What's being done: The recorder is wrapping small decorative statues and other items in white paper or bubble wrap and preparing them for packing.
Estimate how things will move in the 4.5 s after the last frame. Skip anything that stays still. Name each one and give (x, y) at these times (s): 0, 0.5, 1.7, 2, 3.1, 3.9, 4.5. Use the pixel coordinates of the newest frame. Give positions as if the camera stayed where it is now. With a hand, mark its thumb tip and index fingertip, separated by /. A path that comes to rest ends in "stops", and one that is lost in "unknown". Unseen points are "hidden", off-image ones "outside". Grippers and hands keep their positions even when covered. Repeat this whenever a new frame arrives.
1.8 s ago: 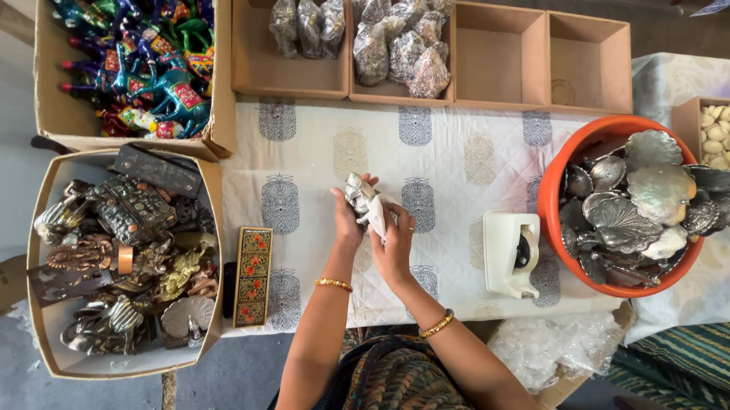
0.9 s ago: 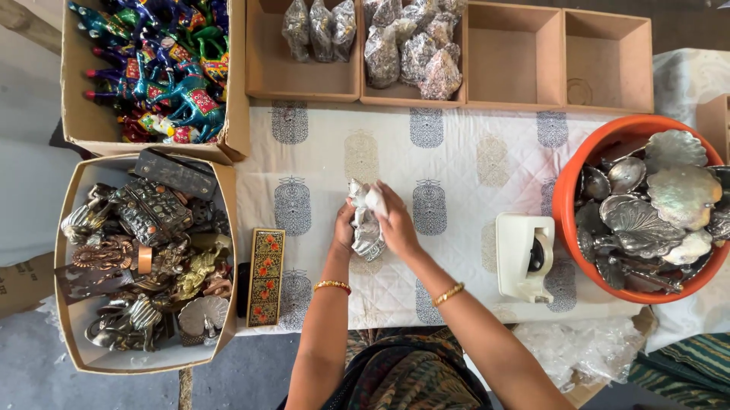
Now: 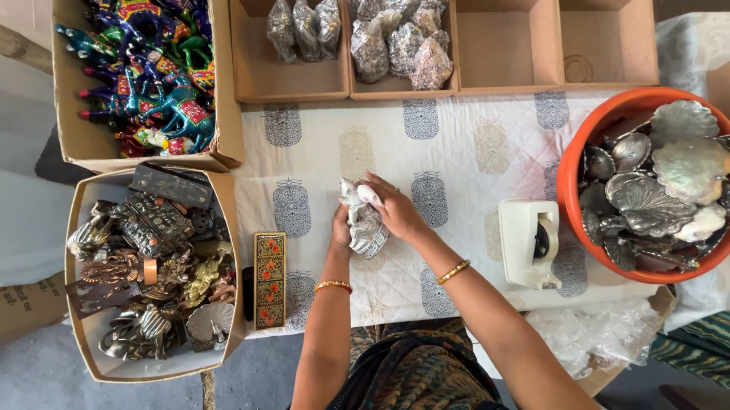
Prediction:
silver metal statue: (363, 221) (361, 211) (360, 215) (358, 211) (355, 209) (356, 207) (377, 200)
pale pink wiping cloth: (370, 196) (363, 257) (385, 210) (380, 218) (389, 218) (382, 213) (414, 203)
left hand: (346, 199)/(359, 194) (340, 196)/(363, 190) (340, 194)/(363, 185) (339, 193)/(361, 184) (333, 195)/(353, 180) (328, 193)/(344, 183) (368, 190)/(351, 184)
right hand: (374, 199)/(362, 182) (373, 252)/(350, 249) (380, 229)/(381, 213) (385, 226)/(374, 212) (385, 216)/(379, 217) (382, 228)/(386, 202) (406, 214)/(414, 200)

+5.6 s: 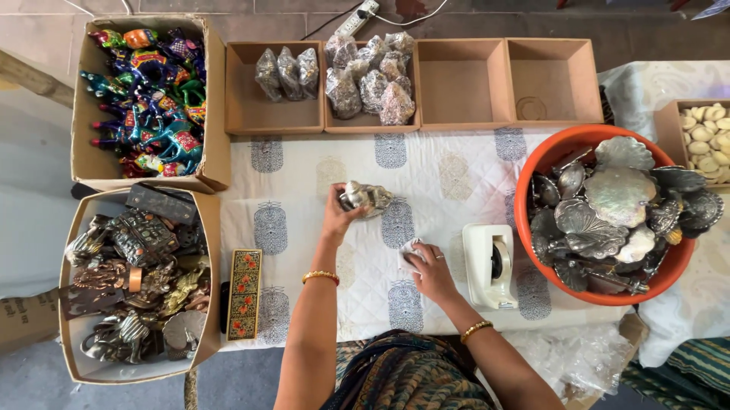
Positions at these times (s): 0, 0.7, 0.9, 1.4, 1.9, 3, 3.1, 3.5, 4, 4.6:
pale pink wiping cloth: (411, 254) (416, 242) (432, 237) stops
clear plastic wrapping sheet: hidden hidden hidden hidden hidden (446, 300) (445, 294) (450, 278) (414, 267) (406, 267)
bunch of clear plastic sheets: hidden hidden hidden hidden (577, 358) (411, 242) (377, 239) (283, 241) (410, 305) (393, 303)
left hand: (368, 208)/(350, 189) (391, 281)/(385, 252) (407, 296)/(407, 280) (398, 273)/(403, 260) (428, 299)/(434, 287) (415, 263)/(415, 263) (383, 255)/(382, 254) (283, 255)/(271, 235) (408, 286)/(394, 257) (386, 288)/(378, 244)
right hand: (415, 270)/(408, 256) (422, 259)/(415, 241) (430, 283)/(421, 267) (539, 368)/(566, 357) (565, 349)/(586, 346) (459, 307)/(483, 263) (465, 290)/(475, 257) (454, 267)/(458, 262) (432, 247)/(435, 245) (431, 244)/(430, 236)

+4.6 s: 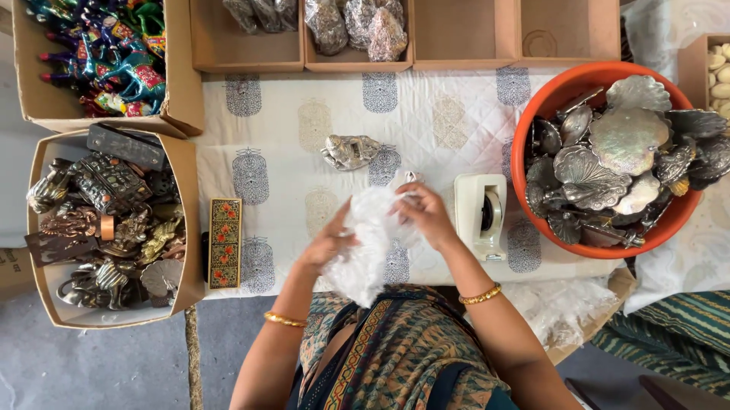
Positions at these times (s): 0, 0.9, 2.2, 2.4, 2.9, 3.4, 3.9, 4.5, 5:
clear plastic wrapping sheet: (376, 222) (374, 225) (394, 235) (397, 231) (382, 224) (387, 230) (353, 232) (339, 227) (343, 225)
bunch of clear plastic sheets: (362, 257) (540, 318) (528, 324) hidden hidden hidden hidden hidden hidden
left hand: (355, 243)/(349, 199) (361, 216)/(359, 203) (363, 246)/(362, 212) (369, 245)/(369, 209) (349, 226)/(351, 205) (379, 238)/(364, 191) (331, 207)/(334, 201) (306, 192)/(297, 175) (305, 230)/(324, 209)
right hand: (403, 199)/(403, 190) (569, 307)/(566, 309) (497, 320)/(506, 324) (472, 283)/(467, 275) (416, 196)/(409, 186) (391, 197)/(392, 196) (364, 227)/(359, 216) (373, 231)/(352, 223) (369, 234)/(367, 222)

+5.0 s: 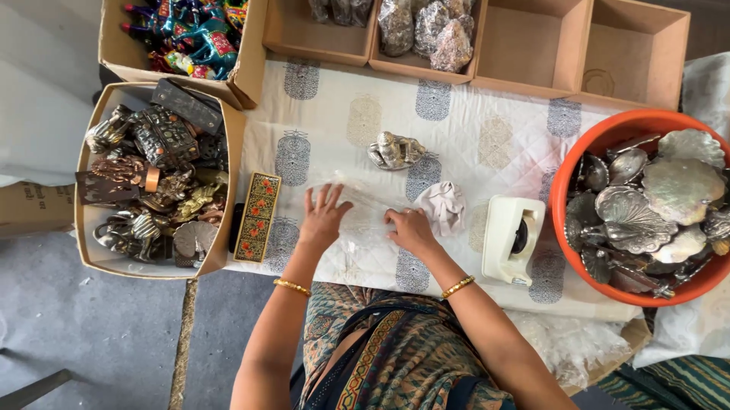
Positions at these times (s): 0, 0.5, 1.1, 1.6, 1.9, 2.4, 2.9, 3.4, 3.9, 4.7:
clear plastic wrapping sheet: (365, 222) (361, 224) (362, 225) (362, 224) (348, 220) (355, 220) (356, 220) (357, 213) (367, 216) (367, 211)
left hand: (327, 219)/(350, 202) (332, 242)/(353, 221) (343, 237)/(359, 209) (358, 246)/(359, 252) (308, 239)/(312, 233) (333, 233)/(338, 188) (334, 237)/(336, 177) (342, 218)/(351, 204) (335, 236)/(351, 196) (359, 248)/(373, 220)
right hand: (388, 235)/(389, 223) (370, 228)/(361, 186) (372, 234)/(362, 181) (373, 224)/(364, 181) (372, 228)/(364, 184) (380, 244)/(365, 208) (360, 264)/(348, 225) (364, 252)/(349, 240) (382, 273)/(377, 263) (384, 257)/(379, 245)

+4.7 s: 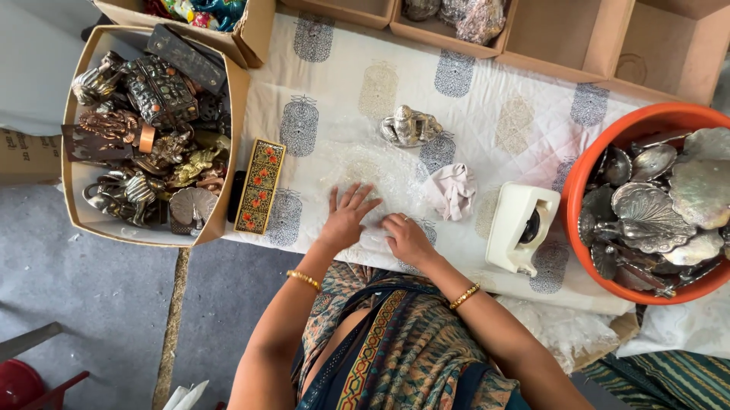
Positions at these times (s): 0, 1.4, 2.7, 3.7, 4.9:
silver metal statue: (411, 128) (411, 128) (430, 108) (411, 130) (385, 153)
clear plastic wrapping sheet: (376, 191) (387, 194) (381, 170) stops
left hand: (363, 228)/(380, 200) (368, 209)/(371, 180) (393, 208)/(407, 160) (379, 163)/(382, 155) (372, 153)/(372, 145)
right hand: (388, 238)/(383, 226) (428, 194)/(426, 176) (425, 129)/(441, 100) (401, 144)/(426, 126) (378, 180)/(393, 135)

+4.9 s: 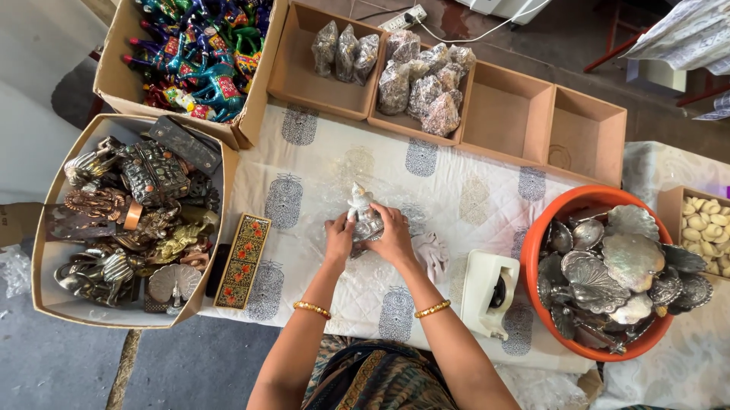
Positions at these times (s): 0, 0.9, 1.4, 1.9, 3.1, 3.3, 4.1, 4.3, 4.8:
silver metal statue: (364, 219) (352, 225) (352, 229) (353, 219) (353, 213) (350, 217) (346, 225) stops
clear plastic wrapping sheet: (367, 233) (367, 233) (370, 231) (370, 228) (354, 218) (353, 220) (346, 235) (349, 237) (355, 238)
left hand: (351, 218)/(351, 211) (332, 189)/(324, 172) (353, 183)/(354, 183) (368, 225)/(364, 204) (370, 225)/(364, 204) (369, 225)/(364, 203) (329, 223)/(314, 204) (336, 218)/(336, 208) (336, 222)/(330, 209)
right hand: (359, 245)/(373, 204) (351, 244)/(366, 206) (352, 247)/(365, 210) (391, 208)/(398, 191) (359, 190)/(359, 183) (360, 195)/(356, 191) (344, 231)/(347, 200) (344, 233)/(347, 202) (352, 229)/(356, 189)

